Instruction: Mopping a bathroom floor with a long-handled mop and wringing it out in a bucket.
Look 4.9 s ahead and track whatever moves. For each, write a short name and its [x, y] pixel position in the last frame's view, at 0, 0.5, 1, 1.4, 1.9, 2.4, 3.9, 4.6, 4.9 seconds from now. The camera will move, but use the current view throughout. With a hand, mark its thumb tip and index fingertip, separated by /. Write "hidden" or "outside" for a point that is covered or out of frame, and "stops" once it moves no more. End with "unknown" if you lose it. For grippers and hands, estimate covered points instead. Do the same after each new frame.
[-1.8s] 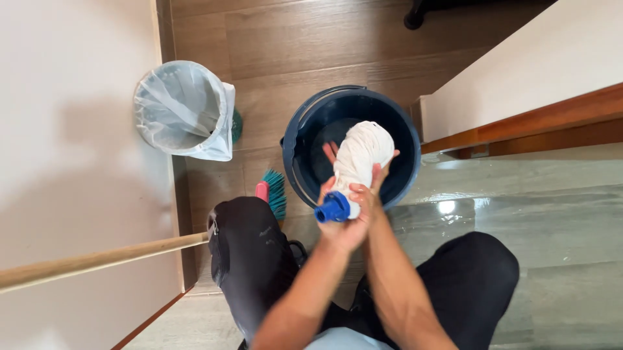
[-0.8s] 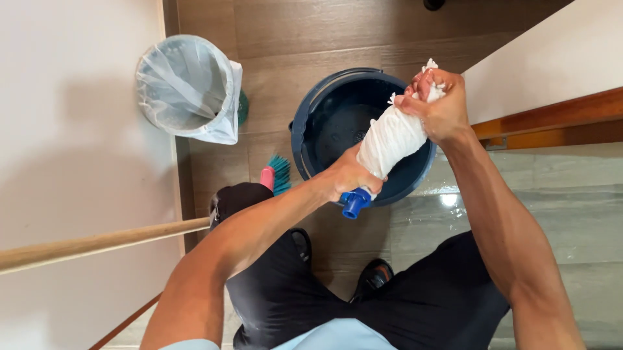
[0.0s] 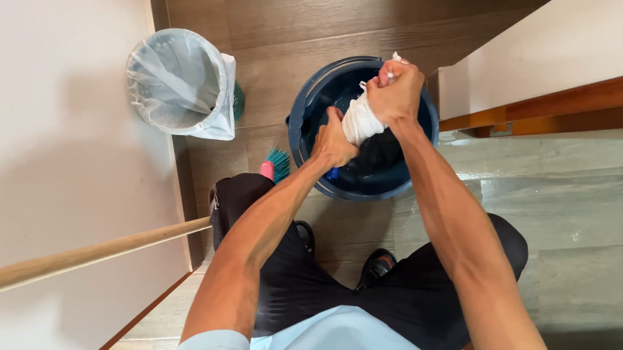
white string mop head with blue socket: [363, 119] [370, 121] [373, 127] [375, 129] [356, 139] [338, 160] outside hidden hidden
long wooden handle: [107, 249] [107, 249] [107, 249] [107, 249] [107, 249] [107, 249] outside [456, 176] outside
left hand: [355, 151]/[337, 116] [350, 153]/[337, 114] [347, 161]/[331, 114] [353, 166]/[329, 119] [351, 176]/[335, 123] [349, 190]/[318, 145] outside unknown
right hand: [379, 80]/[388, 86] [383, 81]/[403, 80] [408, 74]/[397, 92] [411, 77]/[396, 87] [401, 90]/[393, 103] [393, 153]/[403, 127] unknown

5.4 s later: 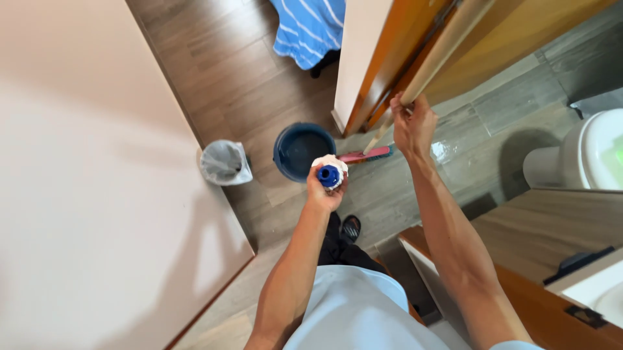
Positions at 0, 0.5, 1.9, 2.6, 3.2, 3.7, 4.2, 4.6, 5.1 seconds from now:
white string mop head with blue socket: [329, 171] [337, 127] [353, 105] [358, 107] [362, 105] [362, 106] [361, 105] [359, 110] [349, 136]
long wooden handle: [414, 90] [419, 47] [434, 80] [435, 66] [409, 89] [421, 64] [439, 57] [486, 58] [516, 86]
pink broom head with teal and orange bristles: [366, 156] [371, 139] [372, 133] stops
left hand: [318, 164]/[333, 163] [330, 117]/[343, 120] [346, 95]/[358, 98] [350, 96]/[363, 100] [355, 95]/[364, 96] [354, 96]/[366, 100] [354, 95]/[365, 100] [353, 100]/[366, 104] [350, 129]/[359, 129]
right hand: [394, 98]/[400, 98] [400, 50]/[399, 53] [412, 69]/[415, 72] [401, 66]/[406, 74] [390, 82]/[394, 87] [402, 81]/[409, 66] [412, 83]/[418, 60] [446, 66]/[462, 58] [471, 94]/[484, 86]

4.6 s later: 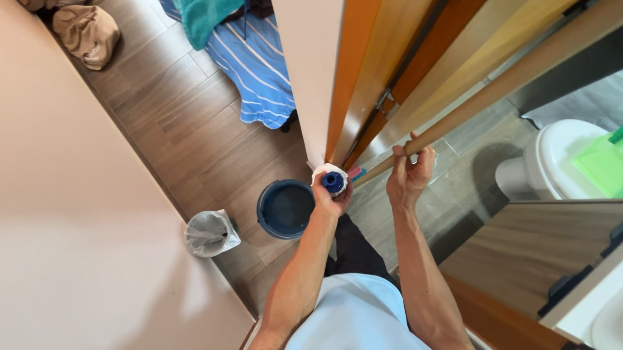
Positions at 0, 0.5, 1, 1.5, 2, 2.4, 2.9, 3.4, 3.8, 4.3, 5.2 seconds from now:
white string mop head with blue socket: [330, 178] [325, 203] [334, 211] [323, 216] [304, 220] [337, 210] [288, 219] [270, 241] [263, 244] [267, 247] [265, 251]
long wooden handle: [428, 137] [461, 157] [448, 179] [424, 185] [420, 182] [390, 193] [392, 196] [382, 214] [371, 206] stops
left hand: [322, 171]/[335, 171] [325, 197]/[334, 193] [326, 211]/[322, 211] [317, 219]/[311, 216] [311, 220]/[300, 221] [329, 212]/[324, 202] [318, 223]/[269, 227] [328, 237]/[261, 250] [315, 238]/[253, 253] [311, 238]/[255, 259] [312, 240]/[254, 267]
right hand: [396, 147]/[408, 138] [424, 169]/[434, 158] [411, 190]/[412, 190] [367, 214]/[382, 205] [372, 204]/[381, 198] [378, 197]/[378, 195] [379, 191]/[379, 191] [364, 199]/[359, 198] [349, 194]/[342, 200] [344, 204]/[339, 205] [332, 211]/[325, 209]

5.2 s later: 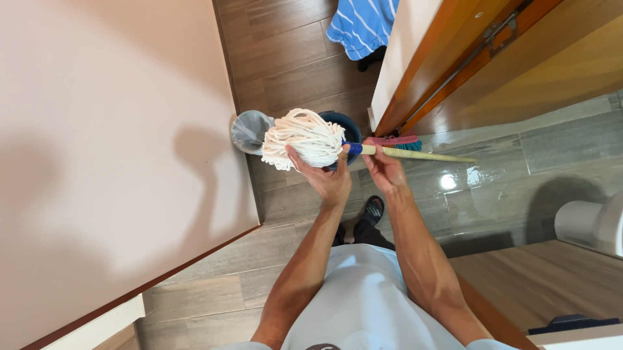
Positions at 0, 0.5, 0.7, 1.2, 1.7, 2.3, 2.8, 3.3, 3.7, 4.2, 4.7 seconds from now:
white string mop head with blue socket: [305, 139] [312, 142] [312, 144] [311, 148] [290, 151] [281, 174] [315, 172] [341, 166] [383, 181] [447, 175] [611, 157]
long wooden handle: [417, 155] [420, 150] [419, 154] [419, 155] [426, 150] [460, 141] [467, 133] [530, 156] [592, 177] outside outside
left hand: [351, 150]/[289, 148] [357, 155]/[299, 150] [356, 157]/[299, 151] [350, 156]/[295, 151] [319, 149]/[264, 149] [290, 161]/[257, 176] [316, 162]/[304, 161] [348, 167]/[344, 155] [387, 174]/[387, 172] [459, 168]/[459, 179] [531, 155]/[527, 155]
right hand: [379, 144]/[372, 140] [381, 140]/[371, 143] [380, 143]/[371, 144] [374, 145]/[369, 142] [362, 150]/[360, 145] [364, 149]/[356, 155] [395, 136]/[385, 158] [433, 150]/[422, 164] [518, 161]/[487, 182] outside outside

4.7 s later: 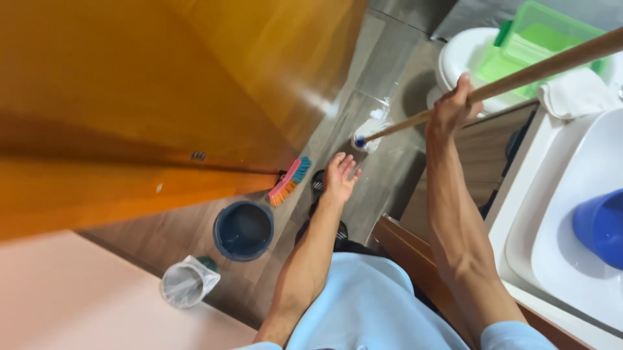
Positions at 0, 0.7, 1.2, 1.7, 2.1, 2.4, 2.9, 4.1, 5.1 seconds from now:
white string mop head with blue socket: [369, 135] [378, 68] outside outside outside outside outside outside outside
long wooden handle: [472, 97] [516, 34] outside outside outside outside outside outside outside
left hand: [342, 156]/[343, 153] [462, 61]/[461, 60] outside outside outside outside outside outside outside
right hand: [469, 76]/[456, 90] outside/[502, 15] outside outside outside outside outside outside outside

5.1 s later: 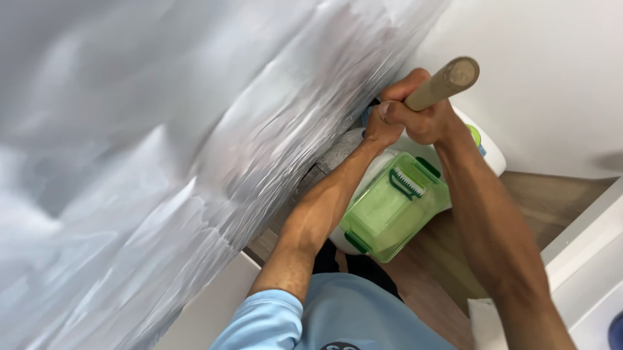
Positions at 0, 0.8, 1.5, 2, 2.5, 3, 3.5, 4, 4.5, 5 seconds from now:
white string mop head with blue socket: [341, 151] [360, 159] [357, 155] [339, 173] [325, 216] [295, 264] [252, 297] [219, 347] outside outside
long wooden handle: [409, 105] [426, 118] [434, 130] [412, 144] [388, 197] [354, 244] [304, 278] [257, 323] [255, 338] outside
left hand: [405, 115]/[404, 116] [426, 118]/[422, 111] [420, 131]/[412, 132] [404, 141]/[391, 143] [384, 184]/[374, 188] [351, 229]/[348, 230] [308, 263]/[307, 265] [273, 292]/[272, 296] [272, 302]/[267, 307] [277, 335]/[279, 337]
right hand: [389, 106]/[421, 110] [419, 124]/[420, 131] [433, 118]/[444, 140] [410, 141]/[429, 163] [381, 215]/[401, 230] [341, 273]/[359, 285] [283, 320]/[303, 323] outside outside outside

